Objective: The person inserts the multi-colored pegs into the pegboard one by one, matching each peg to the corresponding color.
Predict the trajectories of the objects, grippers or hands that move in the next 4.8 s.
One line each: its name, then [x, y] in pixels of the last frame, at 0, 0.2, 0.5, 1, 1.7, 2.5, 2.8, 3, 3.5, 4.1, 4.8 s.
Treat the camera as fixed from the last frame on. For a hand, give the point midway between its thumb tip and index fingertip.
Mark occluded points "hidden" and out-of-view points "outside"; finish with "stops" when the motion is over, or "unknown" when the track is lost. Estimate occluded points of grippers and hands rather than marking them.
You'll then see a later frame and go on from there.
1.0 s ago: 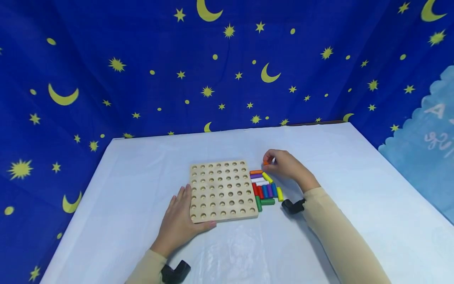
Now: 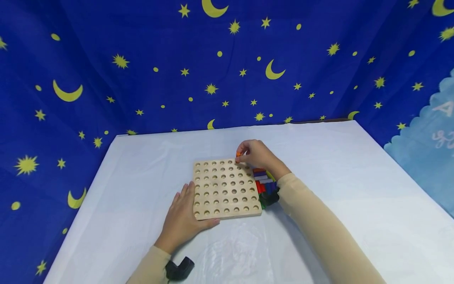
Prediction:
orange peg: [259, 170] [259, 170] [259, 170] [258, 170] [260, 166] [250, 154] [248, 154] stops
right hand: [235, 158] [235, 159] [238, 158] [257, 169] [257, 169] [248, 157] [245, 158] [244, 159] [255, 158] [270, 174] [270, 172]

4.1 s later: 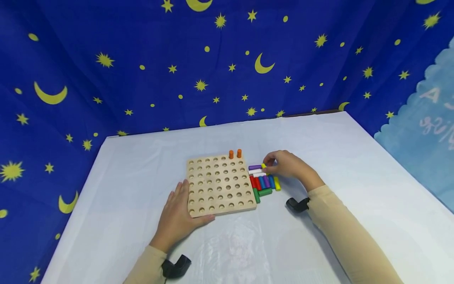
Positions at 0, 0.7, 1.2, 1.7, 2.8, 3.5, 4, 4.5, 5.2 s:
yellow peg: [265, 166] [265, 165] [265, 165] [262, 160] [233, 156] [232, 159] stops
right hand: [262, 169] [263, 167] [262, 167] [260, 163] [231, 159] [229, 162] [254, 161] [273, 177] [276, 183]

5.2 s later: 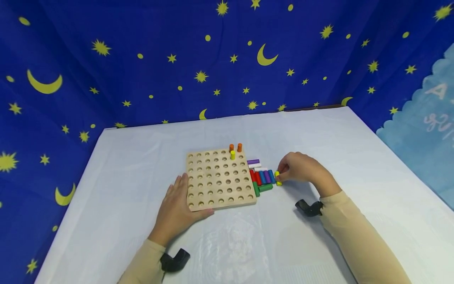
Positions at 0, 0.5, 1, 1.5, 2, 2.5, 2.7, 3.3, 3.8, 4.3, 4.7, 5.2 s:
yellow peg: [278, 177] [279, 166] [276, 160] [260, 149] [242, 151] stops
purple peg: [253, 162] [253, 162] [253, 162] [253, 162] [253, 162] [253, 162] [253, 162] [253, 162] [254, 160] [256, 158] [254, 154] [239, 159]
right hand: [277, 178] [278, 169] [273, 163] [258, 149] [240, 152] [239, 153] [239, 153] [249, 156] [252, 160] [253, 160] [251, 157] [237, 161]

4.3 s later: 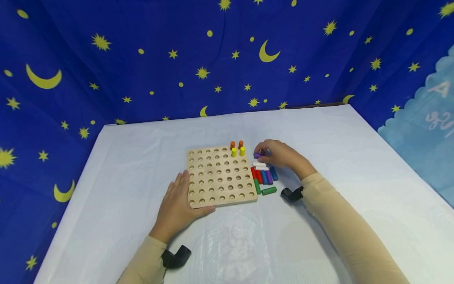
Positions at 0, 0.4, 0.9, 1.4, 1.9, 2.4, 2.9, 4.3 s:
purple peg: [258, 155] [255, 152] [241, 157] [236, 159] stops
purple peg: [270, 177] [270, 177] [270, 177] [270, 177] [270, 177] [271, 177] [271, 176] [269, 168]
right hand: [255, 158] [253, 154] [238, 159] [233, 162] [249, 162] [267, 176] [268, 175] [265, 169]

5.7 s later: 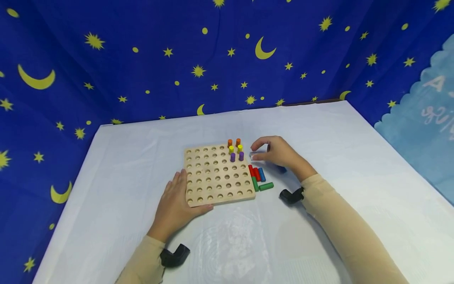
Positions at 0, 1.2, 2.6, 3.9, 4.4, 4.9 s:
white peg: [256, 154] [257, 152] [258, 154] [255, 154] [255, 155] [245, 159]

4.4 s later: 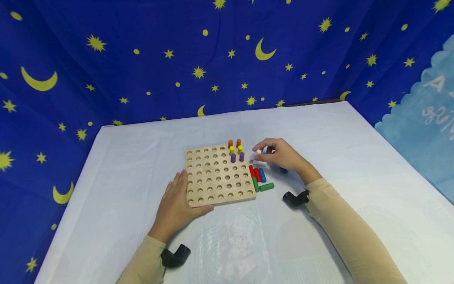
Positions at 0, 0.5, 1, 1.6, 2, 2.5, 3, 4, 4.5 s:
white peg: [255, 155] [245, 160] [240, 161] [236, 163] stops
right hand: [253, 155] [243, 161] [237, 163] [232, 164] [231, 164] [231, 166] [243, 158] [260, 162] [254, 164]

